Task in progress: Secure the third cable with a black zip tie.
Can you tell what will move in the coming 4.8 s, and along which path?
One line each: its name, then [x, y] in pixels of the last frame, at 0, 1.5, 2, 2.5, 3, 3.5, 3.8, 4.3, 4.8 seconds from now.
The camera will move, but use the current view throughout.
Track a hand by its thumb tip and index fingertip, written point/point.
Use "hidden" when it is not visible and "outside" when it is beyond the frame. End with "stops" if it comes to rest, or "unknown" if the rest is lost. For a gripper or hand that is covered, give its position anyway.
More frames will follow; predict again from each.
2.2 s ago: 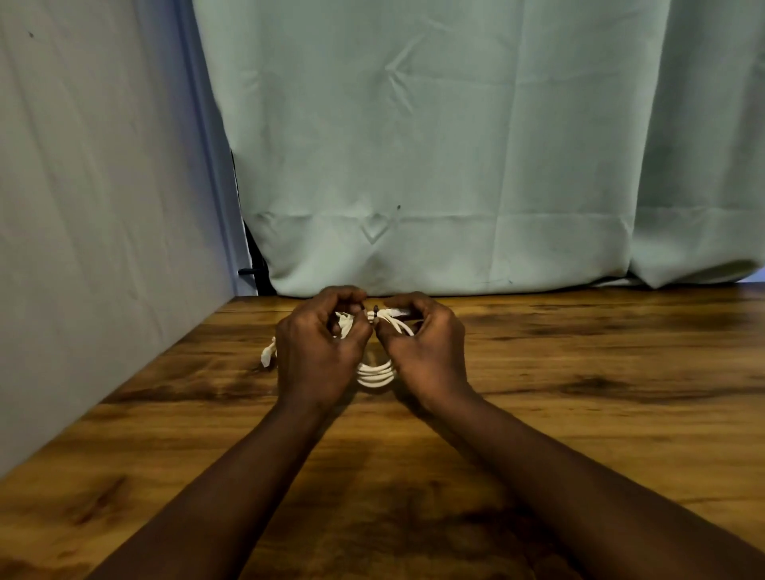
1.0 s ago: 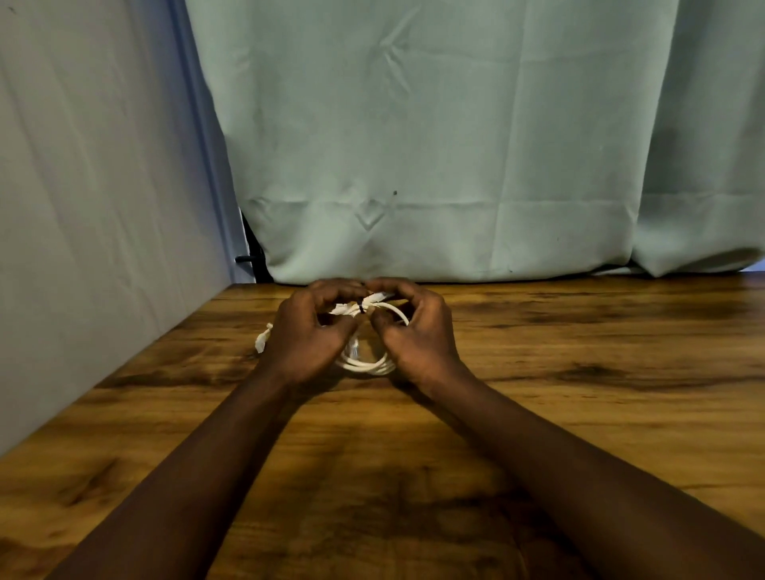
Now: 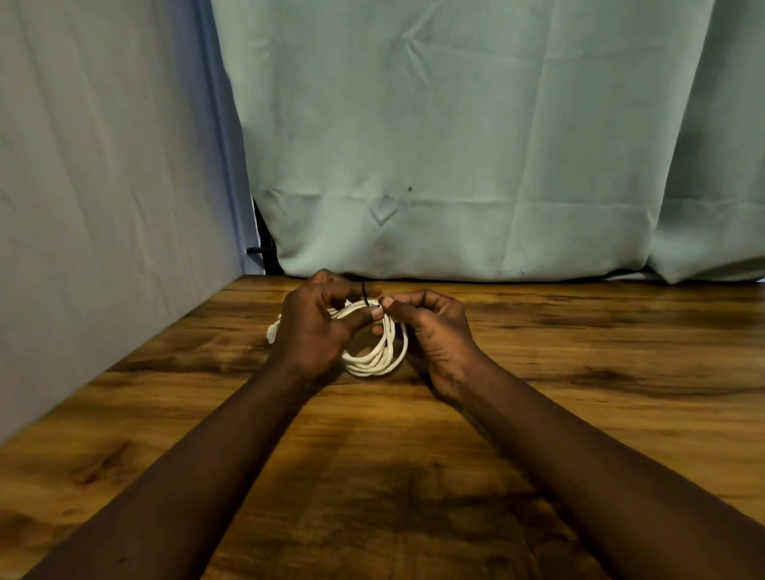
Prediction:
left hand: [382, 311]/[380, 287] [384, 297]/[380, 285] [377, 290]/[369, 298] [383, 312]/[383, 303] [387, 318]/[380, 310] [381, 314]/[372, 310] [379, 313]/[371, 313] [376, 317]/[367, 317] [376, 317]/[373, 317]
right hand: [381, 306]/[386, 306] [388, 301]/[385, 293] [390, 296]/[391, 284] [392, 299]/[394, 287] [392, 300]/[394, 289] [394, 302]/[389, 288] [391, 299]/[388, 285] [390, 298]/[388, 286] [386, 304]/[385, 291]

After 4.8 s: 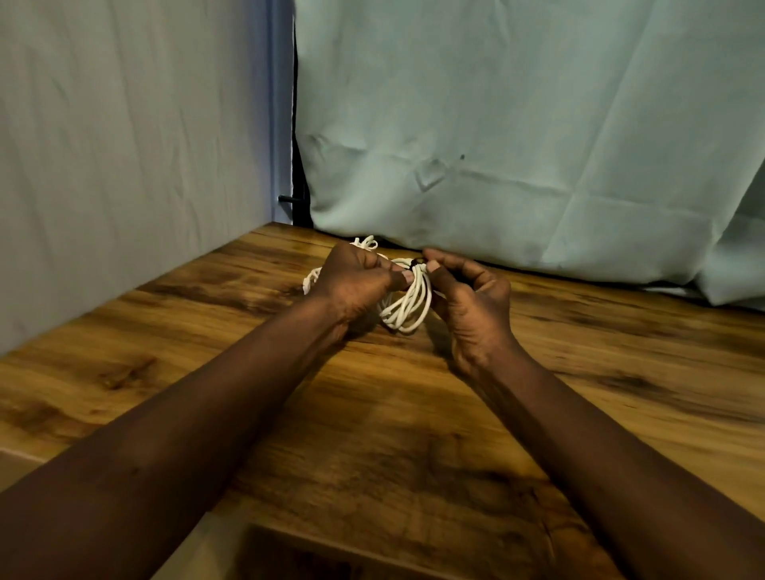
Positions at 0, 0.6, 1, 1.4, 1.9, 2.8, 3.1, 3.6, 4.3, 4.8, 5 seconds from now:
neatly coiled white cable with black tie: [405, 298] [398, 293] [424, 269] [420, 292] [417, 296] [413, 299] [414, 294] [421, 298] [412, 298] stops
left hand: [410, 281]/[406, 281] [392, 251]/[397, 259] [410, 259]/[413, 250] [406, 277]/[414, 270] [402, 283]/[409, 277] [394, 287]/[399, 278] [398, 276]/[410, 270] [386, 279]/[412, 259] [400, 269]/[392, 274] [396, 265]/[401, 261] [397, 270]/[405, 265]
right hand: [424, 270]/[425, 256] [407, 280]/[421, 251] [420, 280]/[432, 231] [421, 300]/[436, 235] [421, 308]/[429, 249] [417, 302]/[413, 263] [419, 294]/[427, 256] [421, 298]/[431, 252] [421, 295]/[439, 244] [418, 290]/[430, 246] [420, 293]/[429, 240]

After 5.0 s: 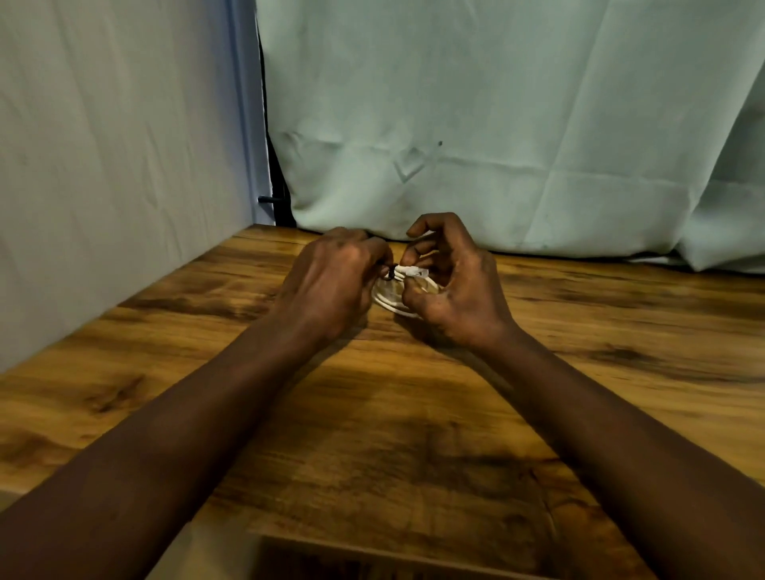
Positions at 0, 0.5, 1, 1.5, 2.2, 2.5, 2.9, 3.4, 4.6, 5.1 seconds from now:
neatly coiled white cable with black tie: [402, 292] [417, 305] [415, 307] [414, 309] [414, 310] [417, 314] [421, 311] [419, 306] [416, 306] [386, 291]
left hand: [382, 265]/[390, 260] [405, 279]/[409, 271] [406, 286]/[412, 279] [404, 287]/[409, 278] [407, 294]/[416, 271] [412, 297]/[420, 281] [416, 287]/[416, 278] [407, 274]/[410, 246] [428, 280]/[430, 253] [390, 245]/[395, 233]
right hand: [408, 287]/[412, 233] [423, 268]/[419, 237] [443, 251]/[436, 221] [441, 253]/[432, 222] [431, 257]/[422, 232] [438, 263]/[429, 236] [446, 266]/[440, 235] [443, 268]/[441, 237] [438, 229]/[405, 264] [394, 262]/[388, 255]

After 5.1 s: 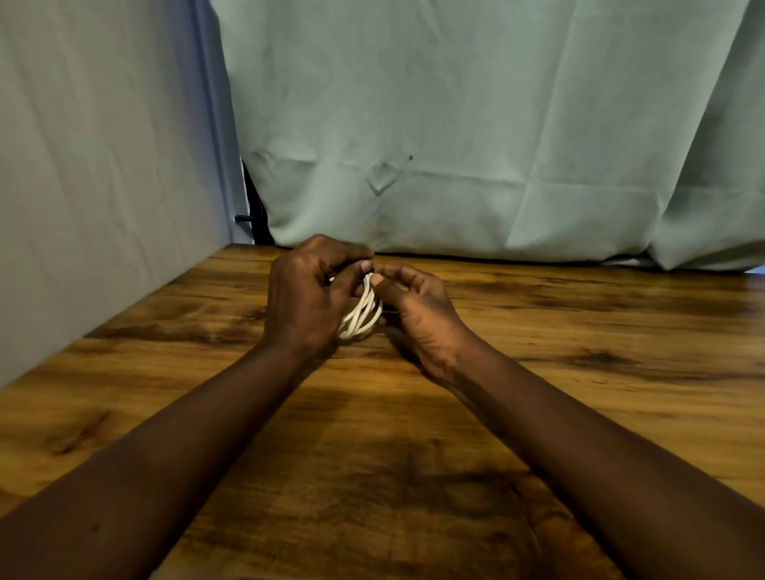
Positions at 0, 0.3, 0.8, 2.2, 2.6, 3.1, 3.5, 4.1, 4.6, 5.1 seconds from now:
neatly coiled white cable with black tie: [362, 307] [358, 296] [366, 286] [359, 267] [360, 277] [360, 290] [362, 293] [353, 310] [359, 322] [359, 329]
left hand: [363, 260]/[367, 249] [357, 248]/[363, 240] [362, 274]/[373, 263] [370, 268]/[368, 265] [355, 264]/[359, 257] [358, 260]/[358, 254] [348, 269]/[352, 257] [348, 276]/[352, 265] [356, 295]/[361, 287] [364, 294]/[369, 287]
right hand: [369, 277]/[362, 270] [366, 279]/[375, 271] [378, 278]/[385, 274] [379, 279]/[386, 273] [379, 277]/[384, 273] [375, 280]/[376, 274] [376, 280]/[377, 276] [375, 285]/[372, 281] [378, 300]/[374, 303] [371, 312]/[365, 308]

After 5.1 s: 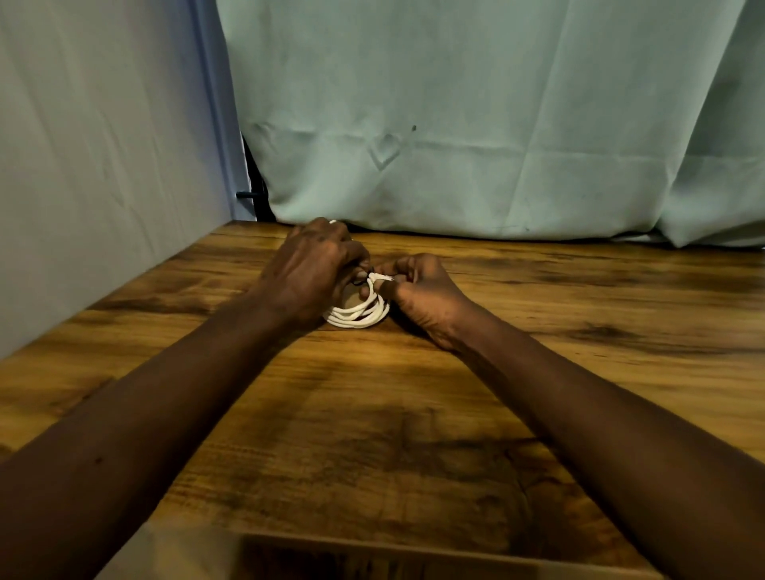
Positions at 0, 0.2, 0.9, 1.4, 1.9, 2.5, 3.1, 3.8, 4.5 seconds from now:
left hand: [363, 267]/[369, 261] [361, 270]/[364, 265] [361, 278]/[366, 255] [362, 272]/[362, 256] [368, 278]/[369, 271] [361, 279]/[353, 269] [362, 278]/[363, 272] [360, 273]/[360, 271] [340, 228]/[336, 234]

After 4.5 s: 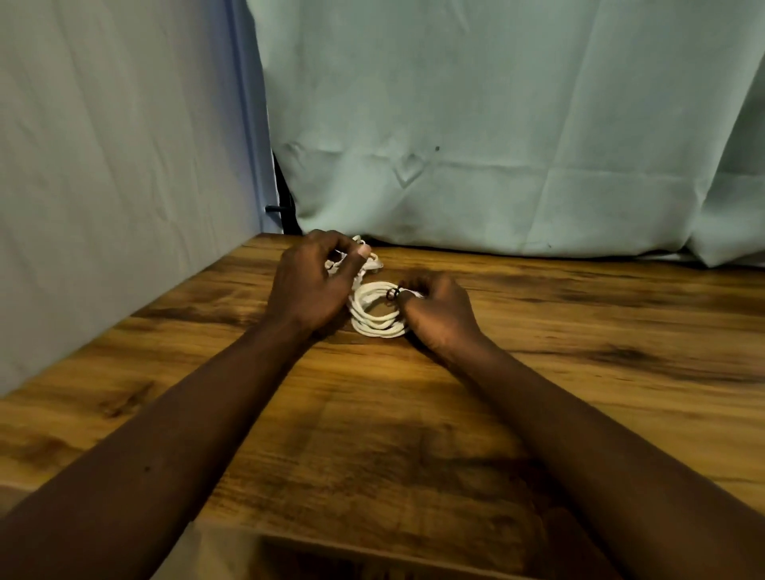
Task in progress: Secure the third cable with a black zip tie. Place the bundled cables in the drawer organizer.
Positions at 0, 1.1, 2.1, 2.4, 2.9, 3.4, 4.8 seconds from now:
neatly coiled white cable with black tie: [380, 310] [544, 391] hidden hidden hidden hidden hidden
compact white cable bundle: [336, 267] [439, 309] hidden hidden hidden hidden hidden
loosely looped white cable bundle: [362, 256] [362, 256] [362, 256] [362, 256] [362, 256] [362, 256] outside
left hand: [364, 246]/[360, 251] [458, 342]/[443, 315] unknown
right hand: [397, 292]/[392, 288] [483, 422]/[549, 346] unknown

